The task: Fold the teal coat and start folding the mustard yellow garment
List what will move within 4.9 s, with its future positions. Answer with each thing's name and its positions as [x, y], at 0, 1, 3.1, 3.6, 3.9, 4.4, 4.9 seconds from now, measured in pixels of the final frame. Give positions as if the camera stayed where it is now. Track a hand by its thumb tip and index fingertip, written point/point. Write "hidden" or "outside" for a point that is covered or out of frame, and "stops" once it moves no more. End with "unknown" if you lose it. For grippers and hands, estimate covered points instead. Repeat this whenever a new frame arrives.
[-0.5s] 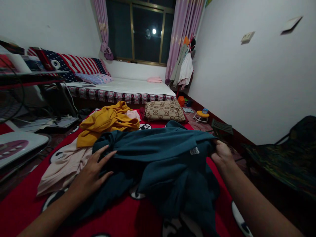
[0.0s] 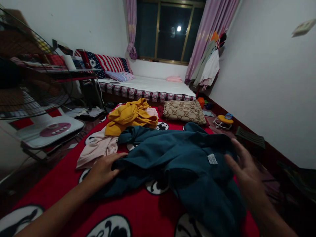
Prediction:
teal coat: [170, 161] [174, 147] [175, 162] [175, 153] [176, 140] [173, 150] [170, 154]
left hand: [122, 167]/[129, 156] [145, 150]/[149, 147] [100, 132]/[96, 136] [108, 126]/[105, 125] [145, 159]/[148, 152] [150, 165]/[157, 165] [104, 129]/[102, 128]
right hand: [223, 157]/[229, 141] [224, 159]/[229, 147] [207, 182]/[201, 163] [168, 167]/[155, 154] [200, 123]/[201, 119] [202, 173]/[198, 157] [227, 183]/[224, 175]

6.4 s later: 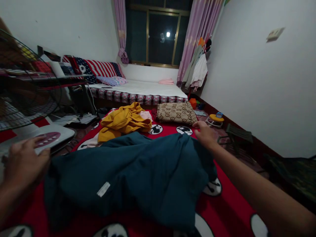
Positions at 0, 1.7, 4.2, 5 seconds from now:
teal coat: [136, 174] [128, 158] [150, 166] [148, 181]
left hand: [59, 142]/[67, 134] [79, 153]/[78, 138] [95, 120]/[93, 119] [112, 163]/[122, 160]
right hand: [194, 128]/[192, 127] [185, 159]/[188, 141] unknown

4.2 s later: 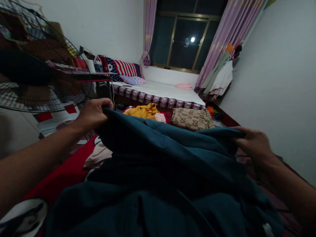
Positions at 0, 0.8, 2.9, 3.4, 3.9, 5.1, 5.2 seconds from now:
teal coat: [160, 174] [156, 190] [157, 195] [158, 197] [160, 199] [162, 176] [163, 176]
left hand: [116, 117]/[114, 116] [123, 161]/[132, 160] unknown

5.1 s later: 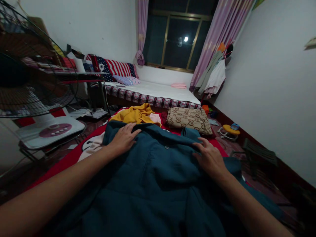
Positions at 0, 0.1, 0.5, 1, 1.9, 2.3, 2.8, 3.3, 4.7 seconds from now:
teal coat: [158, 181] [159, 182] [156, 184] [150, 178] [152, 176] [147, 184] stops
left hand: [135, 141]/[141, 131] [138, 159]/[146, 149] [100, 176]/[105, 160] [55, 173]/[63, 176] [158, 143]/[158, 139] [158, 153]/[158, 154] [158, 152]/[155, 153] stops
right hand: [195, 152]/[192, 144] [186, 155]/[183, 150] [172, 151]/[171, 143] [162, 156]/[162, 149] [156, 159]/[155, 155] [158, 158]/[156, 155] [158, 159]/[158, 158] [157, 160]/[159, 156] [160, 160]/[160, 162]

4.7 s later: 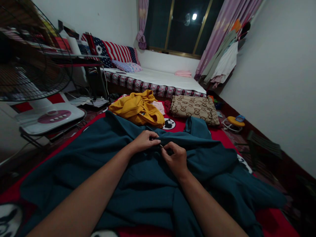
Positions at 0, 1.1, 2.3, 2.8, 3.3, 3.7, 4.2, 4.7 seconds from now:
teal coat: [151, 174] [151, 174] [151, 177] [151, 177] [152, 172] [153, 161] stops
mustard yellow garment: [137, 109] [137, 109] [137, 109] [137, 109] [137, 109] [136, 102] [129, 91] [128, 97]
left hand: [161, 142]/[158, 144] [165, 143]/[166, 143] [169, 147]/[163, 142] [164, 148]/[165, 146] [155, 127]/[160, 123] [153, 126]/[160, 121] [135, 65]/[134, 61] [148, 110]/[146, 102]
right hand: [163, 149]/[164, 151] [168, 145]/[167, 148] [170, 144]/[173, 137] [168, 142]/[172, 137] [180, 140]/[189, 130] [179, 140]/[183, 132] [178, 140]/[179, 134] [177, 141]/[178, 134]

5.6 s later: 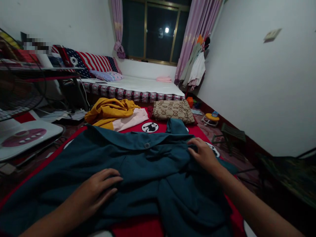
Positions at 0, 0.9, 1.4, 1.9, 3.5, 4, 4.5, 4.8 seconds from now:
teal coat: [141, 172] [141, 175] hidden hidden [110, 173] [138, 159] [164, 146] [161, 157]
left hand: [116, 188]/[125, 178] [129, 211]/[129, 225] unknown
right hand: [189, 147]/[187, 145] [232, 210]/[224, 204] unknown

